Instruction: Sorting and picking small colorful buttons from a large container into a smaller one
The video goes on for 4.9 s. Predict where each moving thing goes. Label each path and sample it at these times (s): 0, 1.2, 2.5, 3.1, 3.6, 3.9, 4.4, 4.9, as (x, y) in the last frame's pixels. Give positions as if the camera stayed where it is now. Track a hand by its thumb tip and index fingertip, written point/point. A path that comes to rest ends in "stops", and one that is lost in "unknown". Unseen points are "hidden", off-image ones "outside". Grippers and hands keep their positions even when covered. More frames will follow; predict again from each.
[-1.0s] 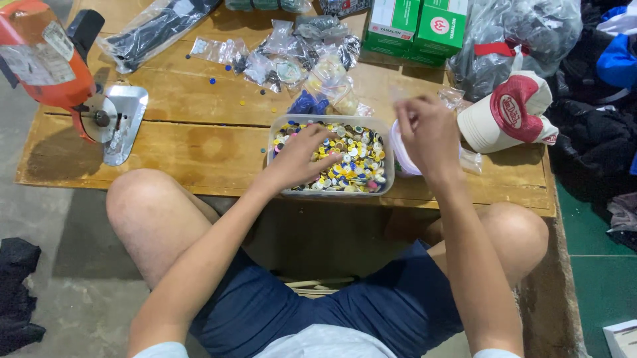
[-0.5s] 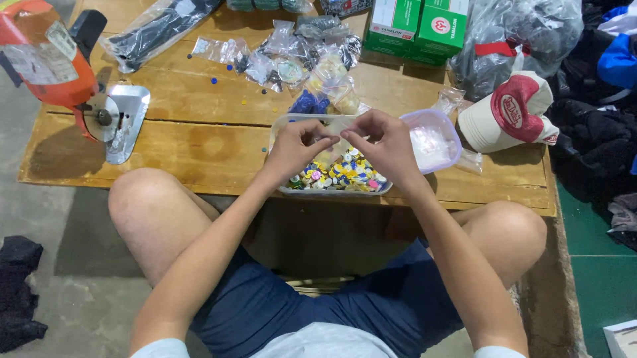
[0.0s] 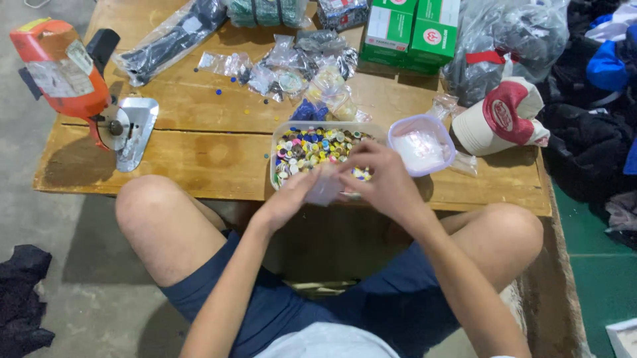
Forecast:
small clear plastic zip bag: (324, 186) (340, 201) (329, 176) (325, 177) (331, 165) (329, 165) (335, 166) (334, 165)
left hand: (327, 162)/(339, 176) (345, 183)/(350, 179) (335, 176)/(336, 171) (338, 174)/(339, 163) (316, 155)/(315, 151) (308, 149)/(310, 152) (317, 152)/(316, 155) (320, 157)/(318, 153)
right hand: (338, 176)/(338, 170) (351, 180)/(352, 170) (338, 178)/(343, 167) (338, 177)/(339, 168) (357, 165)/(354, 155) (356, 164)/(353, 159) (364, 163)/(360, 158) (364, 161)/(359, 155)

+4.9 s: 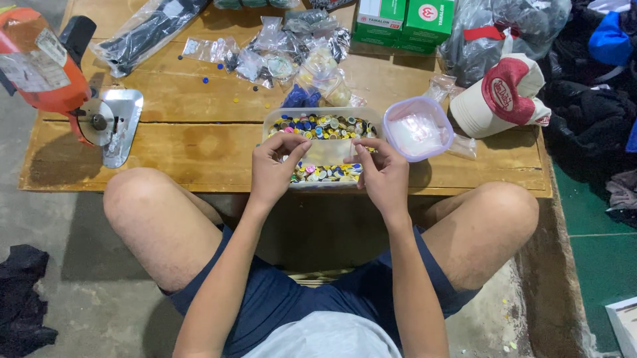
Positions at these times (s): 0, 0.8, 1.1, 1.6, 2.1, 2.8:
small clear plastic zip bag: (326, 152) (301, 153) (296, 147) (300, 151) (302, 152) (311, 152)
left hand: (312, 144)/(308, 139) (323, 160)/(316, 137) (308, 139)/(310, 136) (313, 141)/(308, 135) (316, 144)/(309, 132) (324, 153)/(316, 135)
right hand: (358, 146)/(352, 141) (342, 152)/(334, 142) (332, 164)/(328, 159) (334, 160)/(333, 157) (331, 162)/(330, 153) (329, 146)/(328, 145)

